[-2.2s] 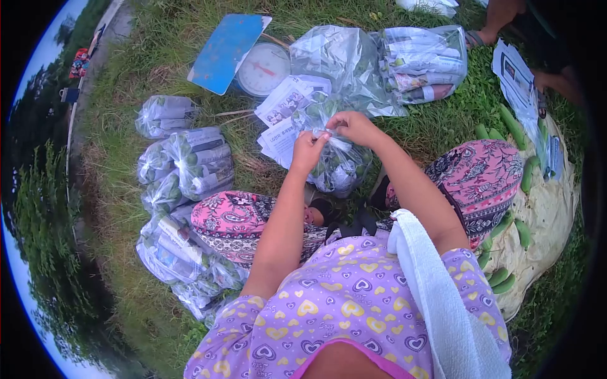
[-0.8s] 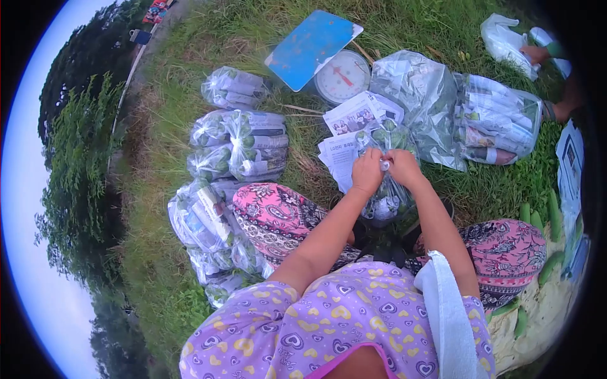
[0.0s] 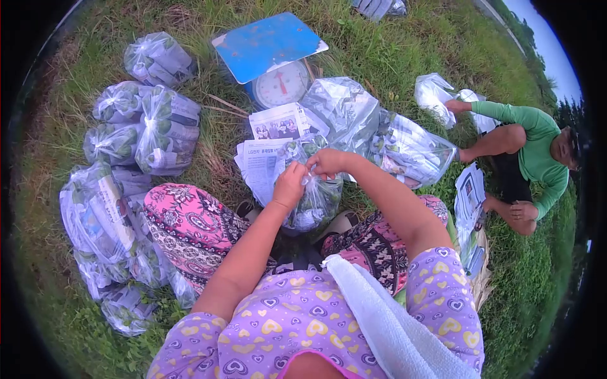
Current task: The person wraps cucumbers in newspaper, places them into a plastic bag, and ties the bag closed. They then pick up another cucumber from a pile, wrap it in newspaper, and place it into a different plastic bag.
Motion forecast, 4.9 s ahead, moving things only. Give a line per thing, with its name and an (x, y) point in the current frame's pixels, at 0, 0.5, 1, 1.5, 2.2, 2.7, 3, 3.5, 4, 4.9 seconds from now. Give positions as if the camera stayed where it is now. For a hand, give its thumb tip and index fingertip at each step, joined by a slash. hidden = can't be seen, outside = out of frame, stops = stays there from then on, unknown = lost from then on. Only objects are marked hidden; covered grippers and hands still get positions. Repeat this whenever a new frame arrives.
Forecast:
clear plastic bag of wrapped cucumbers: (309, 188) (310, 181) (308, 183) (314, 180) (308, 187) (311, 188) (311, 186) (307, 185) (295, 182) (205, 156)
left hand: (304, 178)/(305, 175) (308, 179)/(308, 178) (308, 178)/(303, 176) (309, 178)/(302, 177) (317, 188)/(312, 187) (323, 178)/(312, 171) (320, 181)/(314, 171) (328, 179)/(311, 179) (306, 169)/(293, 175) (202, 144)/(191, 146)
right hand: (315, 173)/(311, 174) (313, 171)/(310, 167) (313, 169)/(311, 167) (316, 174)/(312, 172) (317, 169)/(313, 168) (327, 149)/(317, 143) (400, 163)/(394, 139) (399, 205)/(398, 192) (375, 194)/(372, 181) (382, 186)/(380, 165)

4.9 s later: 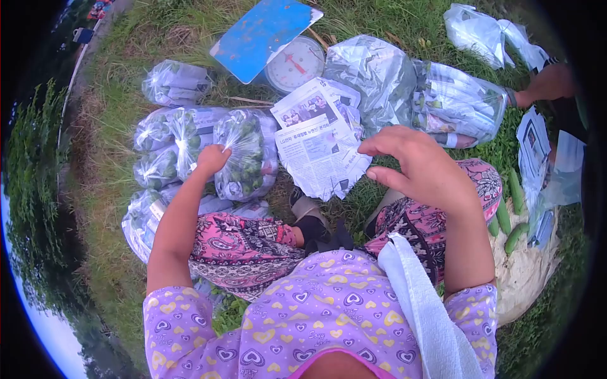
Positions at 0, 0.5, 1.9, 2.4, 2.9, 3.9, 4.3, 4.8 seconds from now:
clear plastic bag of wrapped cucumbers: (459, 106) (459, 106) (398, 62) (257, 16) (243, 32) (267, 31) stops
left hand: (231, 150)/(223, 153) (233, 125)/(228, 126) (280, 132)/(274, 128) (282, 115)/(285, 113) (264, 116)/(265, 112) (260, 116)/(256, 116) (274, 118)/(272, 117) (277, 125)/(275, 124)
right hand: (385, 175)/(381, 146) (508, 119)/(512, 127) outside outside outside (340, 155)/(333, 155) (454, 231)/(411, 237) (388, 259)/(390, 233)

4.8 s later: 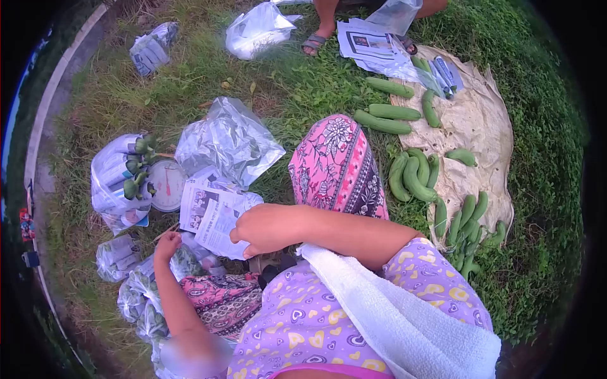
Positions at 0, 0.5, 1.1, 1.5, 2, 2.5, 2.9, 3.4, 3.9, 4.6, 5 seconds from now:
green cucumber: (395, 112) (395, 112) (388, 110) (371, 81) (167, 215) (227, 248) (234, 241) (236, 239) (229, 234) (224, 235) (223, 233)
left hand: (181, 234)/(181, 234) (198, 260)/(195, 261) (243, 257)/(232, 262) (246, 257)/(244, 263) (242, 256)/(243, 261) (247, 257)/(246, 266) (239, 256)/(234, 265) (239, 253)/(237, 256) (229, 243)/(225, 242) (224, 240)/(231, 240) (209, 233)/(215, 230)
right hand: (249, 254)/(238, 238) (382, 103)/(383, 102) (391, 113)/(389, 102) (370, 97)/(381, 82) (189, 205)/(168, 195) (234, 245)/(225, 243) (239, 239)/(228, 234) (247, 237)/(243, 232) (222, 229)/(220, 225) (228, 240)/(218, 229) (218, 230)/(222, 227)

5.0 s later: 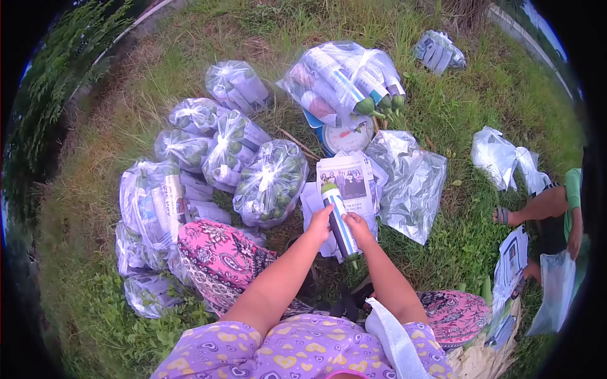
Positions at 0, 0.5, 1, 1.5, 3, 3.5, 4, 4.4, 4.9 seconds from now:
clear plastic bag of wrapped cucumbers: (343, 81) (343, 81) (343, 81) (339, 81) (329, 87) (335, 80) (344, 85) (353, 91) (356, 89)
green cucumber: (340, 221) (345, 202) (366, 177) (366, 167) (315, 103) (306, 96) (313, 90) (326, 99) hidden
newspaper sheet: (340, 224) (346, 205) (367, 181) (367, 170) (314, 101) (305, 95) (311, 89) (325, 96) hidden
left hand: (332, 204)/(334, 207) (343, 175)/(347, 175) (344, 129)/(345, 129) (345, 111)/(329, 100) (325, 117)/(318, 110) (319, 118)/(311, 111) (333, 121)/(313, 104) (338, 123)/(320, 102) (368, 89)/(361, 67)
right hand: (344, 217)/(342, 215) (373, 187)/(376, 180) (359, 207)/(370, 188) (366, 196)/(386, 170) (338, 136)/(348, 130) (323, 121)/(324, 125) (359, 213)/(364, 198) (381, 244)/(384, 224) (381, 197)/(375, 197)

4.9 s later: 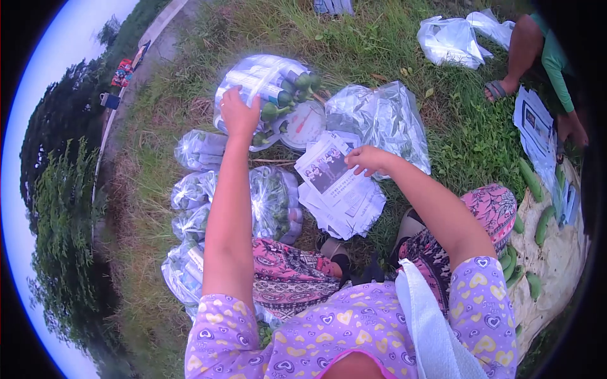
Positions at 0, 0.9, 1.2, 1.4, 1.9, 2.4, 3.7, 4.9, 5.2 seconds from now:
clear plastic bag of wrapped cucumbers: (263, 97) (267, 97) (292, 117) (325, 167) (379, 267) (406, 227) (414, 214) (413, 211) (416, 201)
left hand: (257, 97)/(239, 87) (264, 91)/(268, 88) (287, 111)/(295, 108) (302, 140)/(316, 132) (303, 233)/(316, 224) (381, 196)/(386, 189) (400, 180)/(403, 172) (394, 192)/(388, 185) (392, 164)/(393, 164)
right hand: (346, 163)/(345, 166) (292, 130)/(287, 133) (311, 147)/(305, 149) (347, 175)/(340, 174) (435, 224)/(426, 217) (430, 204)/(428, 203) (403, 219)/(406, 195) (445, 206)/(455, 201) (453, 187)/(452, 179)

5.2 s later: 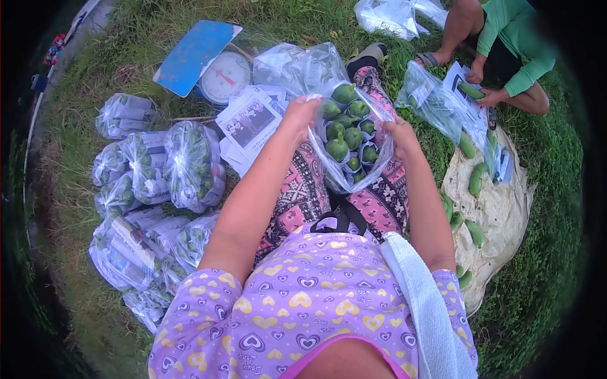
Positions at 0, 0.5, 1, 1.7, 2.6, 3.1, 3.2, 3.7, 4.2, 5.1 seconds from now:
left hand: (322, 100)/(323, 101) (298, 93)/(298, 89) (299, 112)/(292, 102) (309, 83)/(323, 93) (323, 120)/(303, 91) (304, 93)/(327, 96) (301, 95)/(319, 102) (368, 111)/(360, 110) (357, 126)/(355, 126) (338, 101)/(334, 89)
right hand: (384, 125)/(383, 120) (409, 109)/(410, 100) (420, 117)/(417, 113) (423, 152)/(420, 149) (407, 128)/(410, 123) (355, 115)/(358, 113) (352, 115)/(356, 111) (417, 107)/(408, 105) (381, 113)/(382, 111) (355, 124)/(358, 120)

